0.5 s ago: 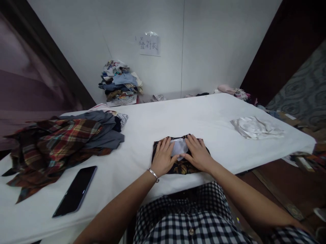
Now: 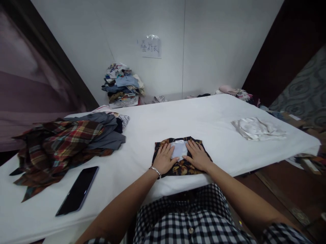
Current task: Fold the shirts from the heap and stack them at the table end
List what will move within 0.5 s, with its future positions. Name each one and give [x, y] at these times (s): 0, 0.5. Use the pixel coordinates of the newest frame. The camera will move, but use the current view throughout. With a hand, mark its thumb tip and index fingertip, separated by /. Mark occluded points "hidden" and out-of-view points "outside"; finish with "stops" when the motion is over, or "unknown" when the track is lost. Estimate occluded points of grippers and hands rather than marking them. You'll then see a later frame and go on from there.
left hand: [178, 157]/[174, 146] [161, 153]/[153, 147]
right hand: [183, 156]/[185, 143] [200, 181]/[194, 180]

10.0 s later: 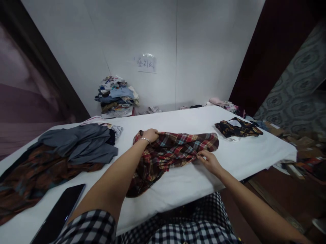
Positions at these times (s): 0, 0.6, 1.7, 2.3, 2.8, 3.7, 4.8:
red and brown plaid shirt: [167, 153] [166, 157] [169, 160] [171, 160] [167, 161] [170, 157] [161, 115]
left hand: [156, 135]/[157, 135] [157, 159]/[154, 163] [163, 164]/[169, 149] [167, 157]/[169, 153] [151, 154]/[158, 141] [158, 150]/[157, 133] [151, 53]/[127, 20]
right hand: [198, 156]/[196, 156] [202, 145]/[199, 143] [187, 138]/[187, 144] [201, 141]/[199, 142] [194, 150]/[190, 150] [196, 138]/[194, 135] [209, 91]/[195, 91]

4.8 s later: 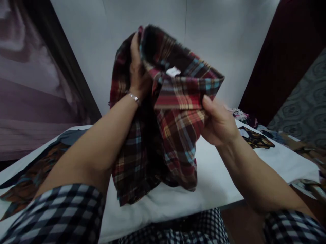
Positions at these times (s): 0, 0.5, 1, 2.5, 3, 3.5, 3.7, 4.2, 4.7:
red and brown plaid shirt: [160, 122] [186, 157] [187, 156] [180, 143] [180, 146] [183, 146] [184, 142] [182, 144] [172, 157]
left hand: [155, 68]/[136, 42] [194, 127]/[195, 122] [166, 164]/[165, 164] unknown
right hand: [201, 103]/[190, 101] [216, 138]/[218, 136] [215, 158]/[214, 162] [212, 163]/[212, 163] [210, 164]/[207, 156] [211, 165]/[207, 157] [212, 164]/[208, 158] [217, 163]/[214, 158] [229, 170]/[228, 166]

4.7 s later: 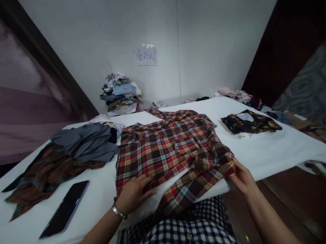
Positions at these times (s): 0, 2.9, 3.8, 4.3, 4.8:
red and brown plaid shirt: [168, 150] [163, 145] [162, 145] [160, 149] [160, 142]
right hand: [230, 160]/[228, 156] [227, 143]/[224, 141] [202, 129]/[199, 128] [184, 115]/[186, 117] [159, 160]/[153, 157]

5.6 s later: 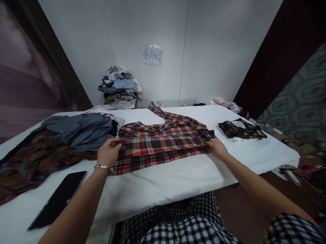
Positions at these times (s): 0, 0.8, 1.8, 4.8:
left hand: [123, 146]/[123, 143] [135, 147]/[134, 145] [175, 139]/[174, 134] unknown
right hand: [209, 145]/[205, 144] [194, 146]/[191, 141] [189, 157]/[185, 148] [223, 138]/[220, 137]

